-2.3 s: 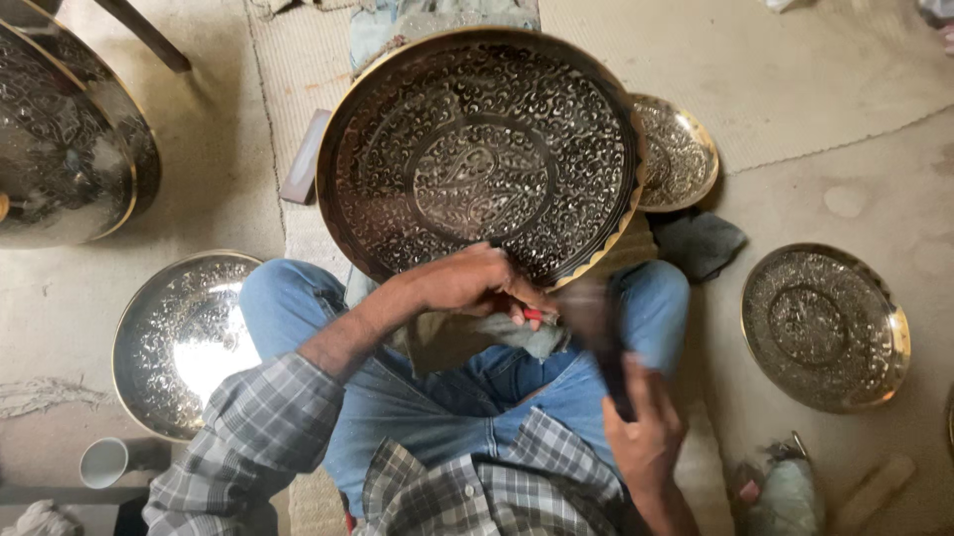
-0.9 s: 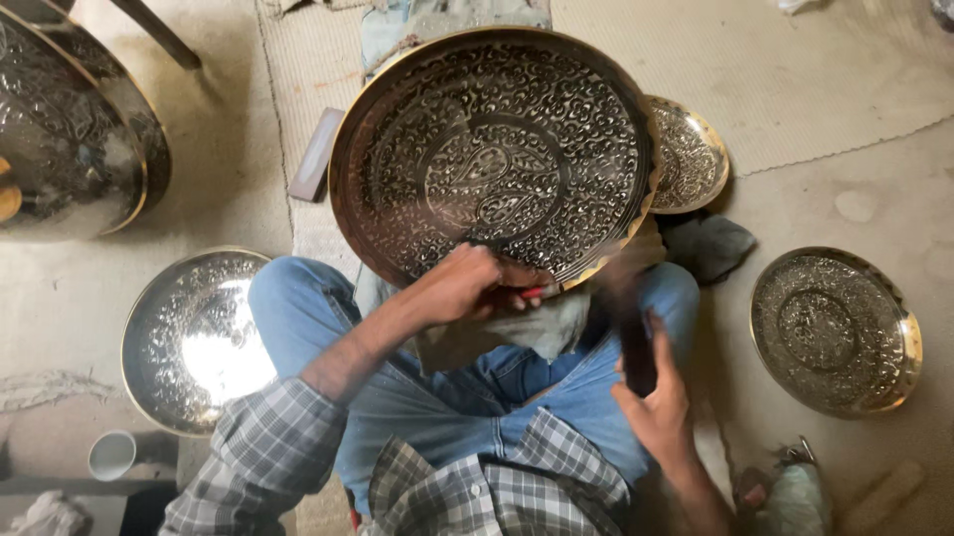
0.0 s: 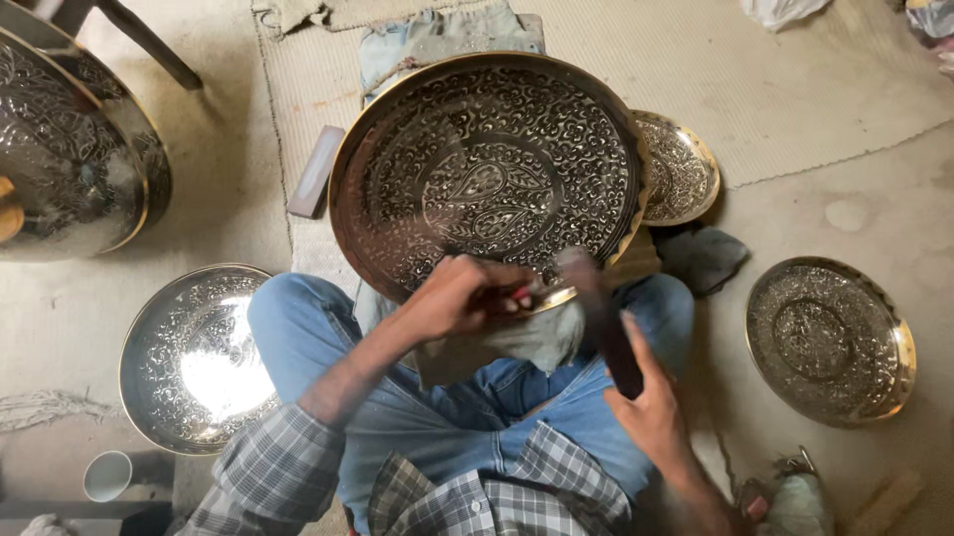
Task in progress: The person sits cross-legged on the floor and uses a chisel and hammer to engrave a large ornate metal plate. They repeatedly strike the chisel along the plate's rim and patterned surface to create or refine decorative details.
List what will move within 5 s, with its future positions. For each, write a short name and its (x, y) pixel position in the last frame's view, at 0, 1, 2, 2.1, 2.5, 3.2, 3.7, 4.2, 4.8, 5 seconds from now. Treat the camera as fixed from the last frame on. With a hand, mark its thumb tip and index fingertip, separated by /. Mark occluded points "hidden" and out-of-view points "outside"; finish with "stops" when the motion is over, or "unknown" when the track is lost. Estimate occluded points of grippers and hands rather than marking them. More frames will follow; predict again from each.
small red-handled chisel: (520, 293) (548, 319) (540, 307) (539, 306) (533, 300) (528, 294) (561, 307) (555, 315) (554, 310) (556, 307)
dark wooden mallet stick: (604, 325) (630, 358) (613, 340) (650, 326) (640, 307) (635, 298) (640, 345) (624, 344) (630, 335) (629, 323)
left hand: (489, 310)/(531, 273) (511, 317)/(570, 306) (501, 315)/(560, 289) (498, 316)/(558, 288) (510, 313)/(550, 281) (487, 312)/(536, 270) (537, 310)/(581, 288) (533, 315)/(579, 302) (521, 314)/(576, 296) (515, 312)/(574, 291)
right hand: (614, 382)/(636, 315) (637, 406)/(666, 364) (630, 392)/(658, 327) (629, 387)/(659, 320) (626, 373)/(645, 305) (624, 363)/(643, 293) (651, 396)/(678, 341) (652, 391)/(679, 349) (648, 382)/(668, 326) (643, 370)/(662, 306)

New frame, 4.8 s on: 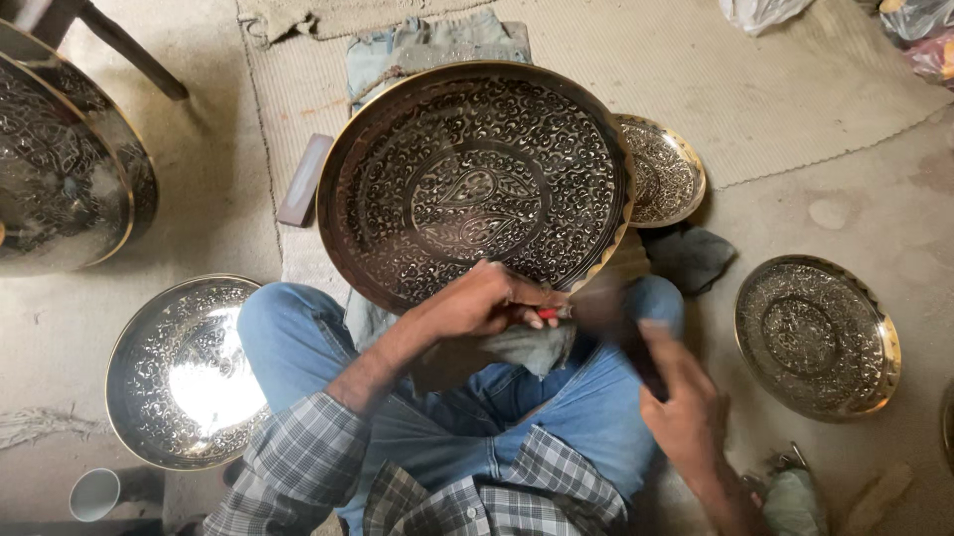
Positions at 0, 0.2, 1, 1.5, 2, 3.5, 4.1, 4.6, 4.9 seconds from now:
small red-handled chisel: (547, 313) (549, 310) (534, 293) (530, 291) (557, 284) (556, 306) (548, 295) (539, 287) (536, 283)
dark wooden mallet stick: (623, 337) (622, 325) (608, 259) (569, 268) (689, 315) (632, 295) (604, 278) (610, 255) (616, 251)
left hand: (515, 317)/(568, 298) (508, 316)/(566, 294) (511, 307)/(540, 272) (501, 311)/(532, 279) (552, 303)/(569, 268) (518, 314)/(574, 289) (525, 307)/(562, 271) (516, 307)/(545, 268) (500, 307)/(537, 268)
right hand: (643, 382)/(660, 326) (637, 370)/(653, 306) (623, 322)/(627, 243) (625, 304)/(611, 227) (628, 347)/(664, 317) (642, 357)/(657, 289) (640, 343)/(655, 259) (632, 328)/(630, 250) (637, 323)/(641, 244)

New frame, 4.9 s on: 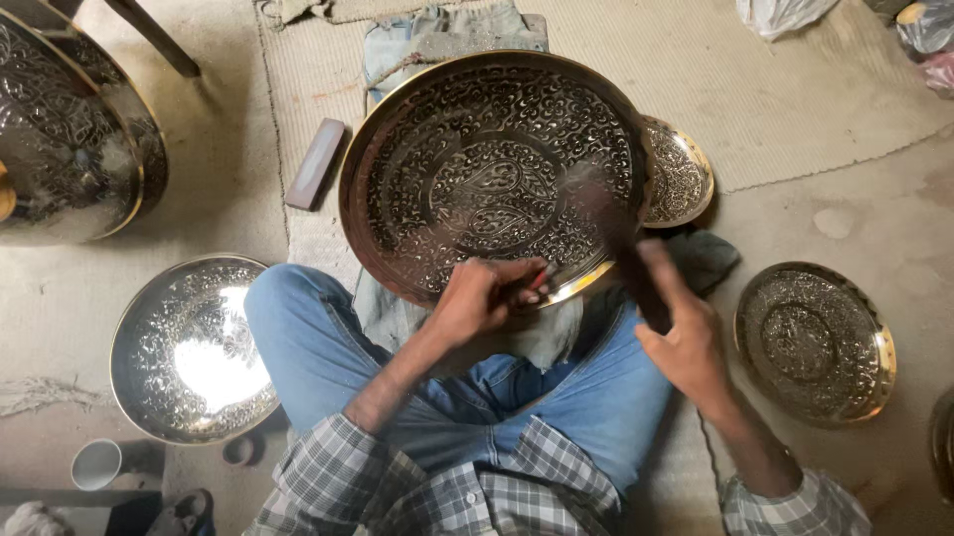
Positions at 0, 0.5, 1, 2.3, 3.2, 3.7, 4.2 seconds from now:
small red-handled chisel: (538, 278) (379, 284) (358, 258) (531, 315) (523, 314) (524, 306) (521, 299)
dark wooden mallet stick: (620, 250) (686, 312) (686, 174) (679, 355) (610, 351) (613, 338) (584, 328)
left hand: (501, 301)/(540, 264) (395, 291)/(374, 258) (366, 261)/(351, 240) (518, 324)/(552, 309) (497, 319)/(545, 310) (491, 313)/(544, 297) (494, 304)/(522, 290)
right hand: (637, 323)/(646, 244) (625, 330)/(643, 330) (627, 240)/(660, 227) (617, 383)/(668, 359) (593, 403)/(630, 350) (593, 400)/(627, 335) (598, 388)/(629, 324)

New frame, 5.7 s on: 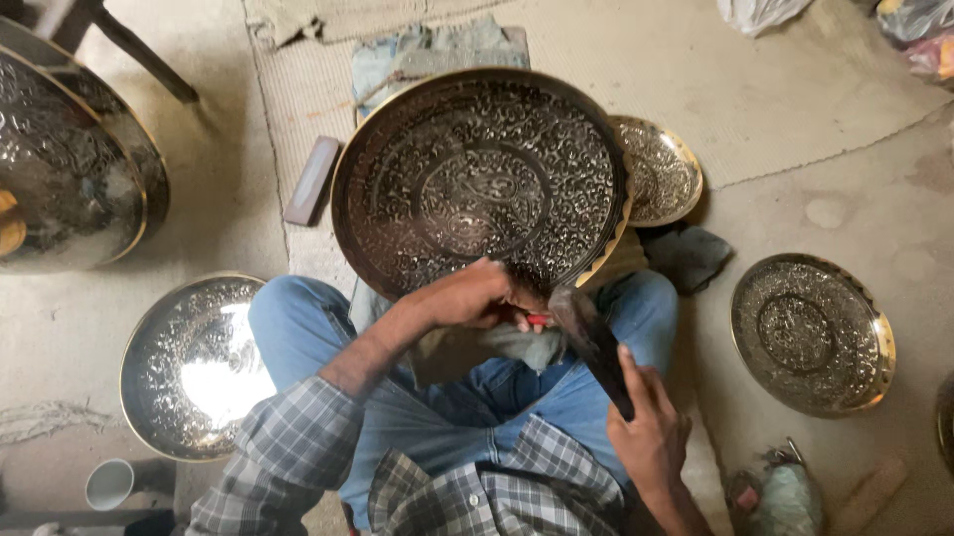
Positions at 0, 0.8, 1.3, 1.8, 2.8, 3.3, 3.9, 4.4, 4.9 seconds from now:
small red-handled chisel: (537, 319) (534, 304) (524, 295) (528, 294) (546, 313) (545, 308) (536, 293) (531, 291) (554, 284)
dark wooden mallet stick: (593, 348) (632, 327) (589, 317) (604, 328) (631, 344) (631, 332) (642, 302) (629, 296) (633, 315)
left hand: (508, 320)/(556, 309) (494, 314)/(551, 292) (492, 309)/(534, 278) (501, 308)/(541, 280) (506, 313)/(567, 302) (507, 312)/(563, 291) (508, 308)/(550, 279) (504, 304)/(542, 270) (542, 298)/(567, 267)
right hand: (617, 399)/(651, 349) (612, 393)/(641, 324) (615, 373)/(638, 305) (614, 384)/(633, 314) (640, 386)/(656, 334) (640, 386)/(664, 321) (637, 368)/(659, 292) (633, 351)/(643, 273) (638, 376)/(660, 305)

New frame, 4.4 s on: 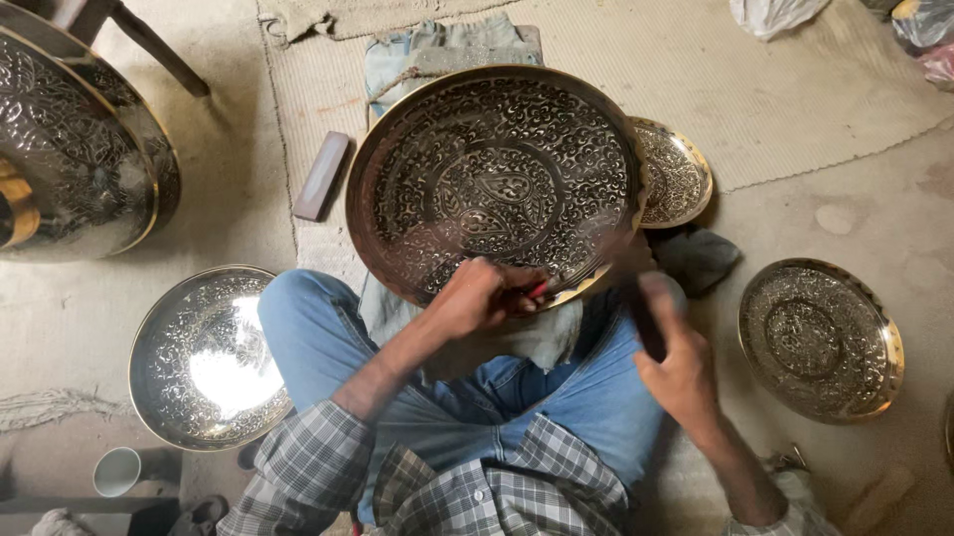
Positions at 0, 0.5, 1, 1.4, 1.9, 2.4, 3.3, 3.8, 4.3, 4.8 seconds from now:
small red-handled chisel: (537, 290) (560, 285) (566, 305) (565, 311) (565, 308) (559, 298) (543, 283) (570, 280) (582, 295) (578, 304)
dark wooden mallet stick: (635, 298) (638, 317) (715, 343) (675, 345) (635, 336) (638, 316) (634, 280) (698, 320) (709, 334) (695, 329)
left hand: (509, 303)/(548, 270) (547, 298)/(573, 267) (541, 308)/(584, 287) (533, 308)/(585, 298) (526, 311)/(582, 295) (525, 310)/(573, 283) (521, 304)/(550, 275) (571, 298)/(579, 266) (564, 301)/(601, 276) (560, 306)/(598, 290)
right hand: (637, 353)/(649, 275) (642, 379)/(665, 308) (676, 387)/(731, 343) (667, 392)/(691, 338) (655, 387)/(682, 325) (658, 375)/(670, 305) (655, 343)/(659, 267) (656, 359)/(711, 301) (686, 377)/(751, 337) (681, 380)/(707, 327)

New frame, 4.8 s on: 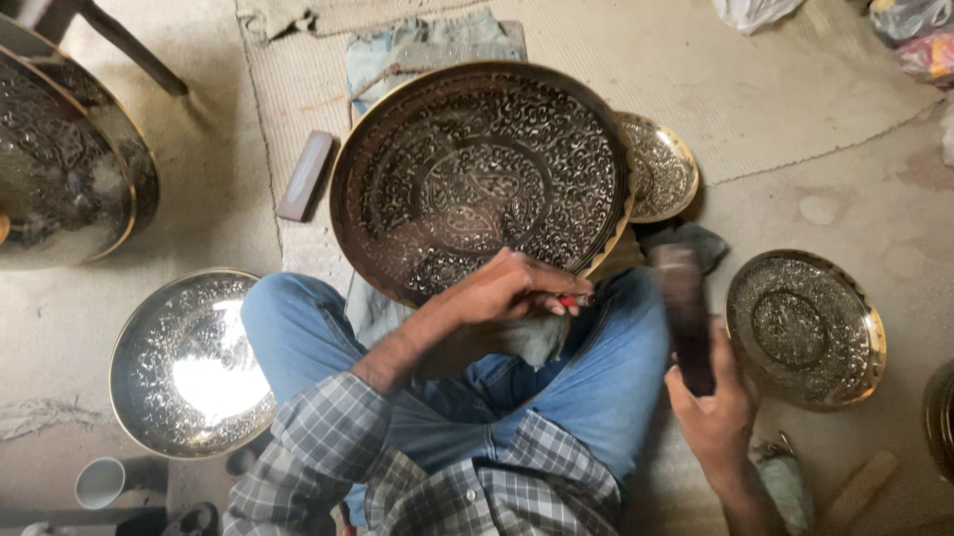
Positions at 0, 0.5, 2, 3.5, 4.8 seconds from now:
small red-handled chisel: (568, 299) (563, 297) (547, 277) (331, 246) (531, 295)
dark wooden mallet stick: (684, 322) (637, 322) (602, 277) (680, 148) (712, 346)
left hand: (550, 302)/(587, 285) (547, 300)/(583, 278) (535, 292)/(547, 262) (343, 258)/(322, 226) (514, 305)/(548, 279)
right hand: (671, 372)/(695, 320) (668, 363)/(684, 309) (653, 315)/(656, 245) (627, 224)/(664, 212) (632, 365)/(661, 352)

